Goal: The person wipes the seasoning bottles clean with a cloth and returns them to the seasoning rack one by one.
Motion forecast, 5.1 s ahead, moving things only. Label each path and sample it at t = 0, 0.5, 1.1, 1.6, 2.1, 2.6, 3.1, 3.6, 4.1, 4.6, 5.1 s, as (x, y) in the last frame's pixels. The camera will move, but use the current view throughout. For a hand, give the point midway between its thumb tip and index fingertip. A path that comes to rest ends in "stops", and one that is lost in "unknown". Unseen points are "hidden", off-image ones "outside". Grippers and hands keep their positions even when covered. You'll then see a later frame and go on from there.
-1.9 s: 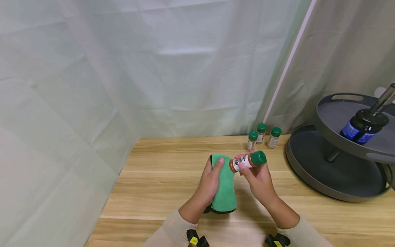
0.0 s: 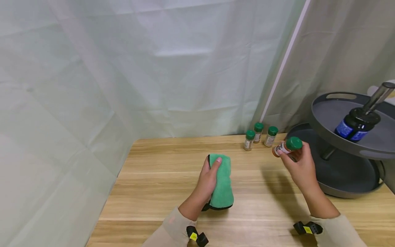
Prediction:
green-capped bottle of red seasoning: (287, 147) (300, 149) (307, 153) (308, 155) (309, 156) stops
right hand: (278, 147) (290, 147) (300, 153) (302, 157) (304, 158) (303, 157) (315, 150) (306, 154) (289, 152) (270, 151) (257, 147)

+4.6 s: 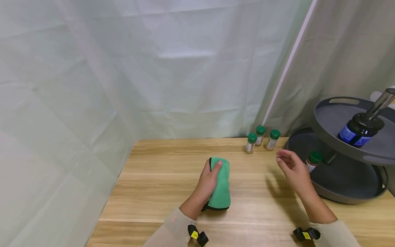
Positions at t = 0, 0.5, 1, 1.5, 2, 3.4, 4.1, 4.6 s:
green-capped bottle of beige seasoning: (251, 143) (251, 143) (251, 143) (251, 143) (246, 144) (234, 162) (236, 165) (236, 165)
right hand: (272, 154) (259, 150) (253, 148) (247, 145) (240, 144) (225, 163) stops

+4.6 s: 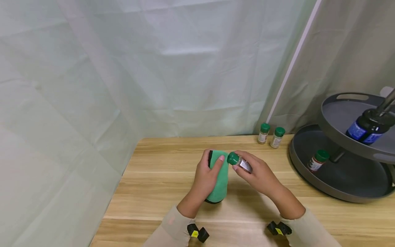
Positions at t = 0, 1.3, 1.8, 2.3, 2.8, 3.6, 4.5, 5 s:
green-capped bottle of beige seasoning: (241, 163) (238, 171) (242, 165) (240, 169) (238, 172) (240, 166) (238, 170) (237, 163)
right hand: (227, 161) (223, 171) (225, 164) (224, 168) (223, 172) (224, 165) (222, 169) (225, 161)

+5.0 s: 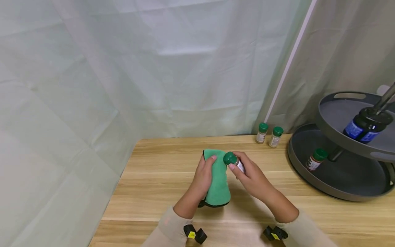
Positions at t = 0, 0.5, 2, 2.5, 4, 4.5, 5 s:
green cleaning cloth: (217, 178) (219, 179) (222, 180) (228, 187) (228, 187) (225, 183) (222, 181)
green-capped bottle of beige seasoning: (235, 163) (234, 166) (235, 168) (245, 161) (243, 163) (238, 165) (235, 170)
left hand: (210, 156) (214, 157) (214, 157) (226, 163) (225, 164) (219, 160) (214, 157)
right hand: (223, 161) (224, 158) (226, 159) (239, 151) (242, 151) (232, 155) (225, 161)

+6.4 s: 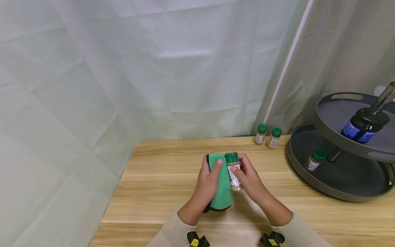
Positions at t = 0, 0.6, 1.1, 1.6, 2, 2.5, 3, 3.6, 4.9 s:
green cleaning cloth: (221, 183) (226, 188) (224, 185) (221, 182) (225, 186) (226, 187) (220, 181) (226, 188) (227, 190)
green-capped bottle of beige seasoning: (235, 171) (244, 166) (239, 168) (235, 170) (240, 165) (242, 163) (233, 169) (243, 163) (250, 151)
left hand: (214, 158) (224, 165) (220, 161) (215, 158) (222, 162) (223, 164) (213, 157) (223, 164) (226, 166)
right hand: (225, 162) (235, 156) (233, 160) (227, 161) (233, 156) (233, 156) (225, 161) (235, 154) (244, 146)

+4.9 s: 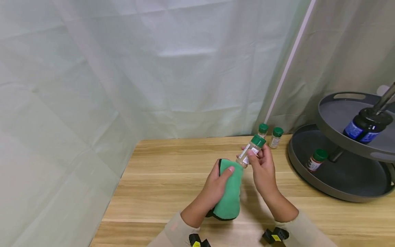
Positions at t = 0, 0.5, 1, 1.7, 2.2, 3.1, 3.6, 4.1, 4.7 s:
green cleaning cloth: (228, 189) (225, 185) (226, 186) (222, 183) (225, 185) (222, 183) (221, 182) (225, 185) (225, 185)
green-capped bottle of beige seasoning: (251, 151) (248, 156) (246, 155) (244, 158) (245, 158) (244, 156) (243, 159) (245, 157) (248, 154)
left hand: (227, 166) (217, 159) (220, 161) (213, 157) (218, 160) (214, 158) (212, 157) (218, 161) (218, 160)
right hand: (245, 146) (241, 150) (238, 152) (235, 153) (237, 153) (237, 153) (235, 155) (236, 153) (238, 151)

